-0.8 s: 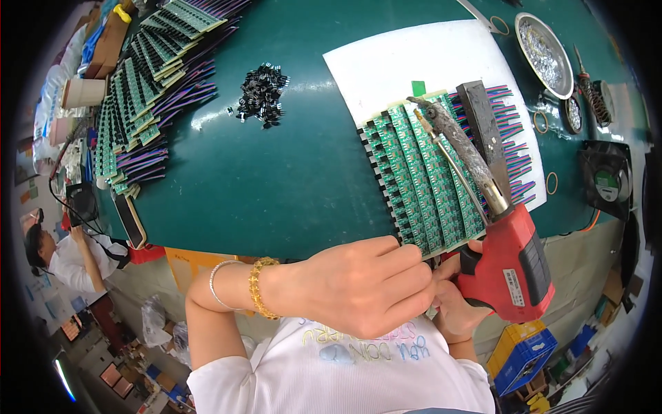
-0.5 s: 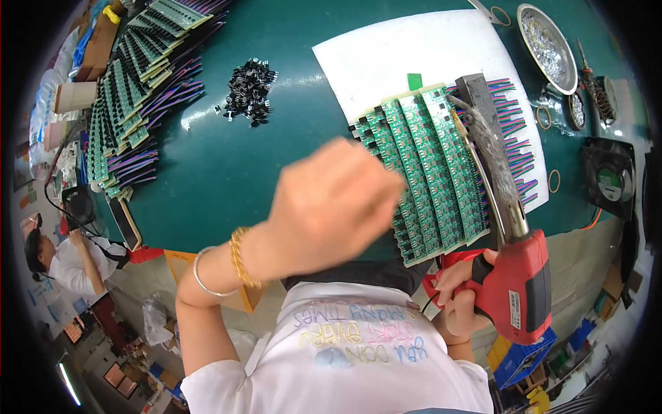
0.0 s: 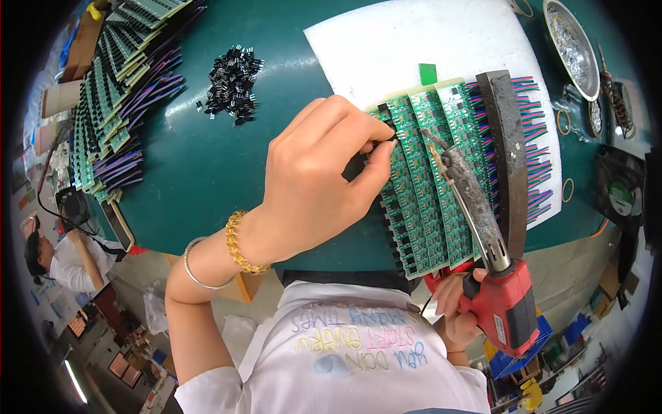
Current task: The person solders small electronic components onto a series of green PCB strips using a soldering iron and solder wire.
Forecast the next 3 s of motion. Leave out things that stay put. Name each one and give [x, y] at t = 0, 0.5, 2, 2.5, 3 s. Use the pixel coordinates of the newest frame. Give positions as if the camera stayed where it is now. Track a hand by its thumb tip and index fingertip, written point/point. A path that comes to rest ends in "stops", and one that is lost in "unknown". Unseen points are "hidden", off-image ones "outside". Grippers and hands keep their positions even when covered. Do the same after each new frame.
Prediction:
right hand: [464, 321]/[469, 267] [469, 316]/[462, 284] [461, 326]/[466, 263] [459, 318]/[464, 275] [449, 315]/[456, 286]

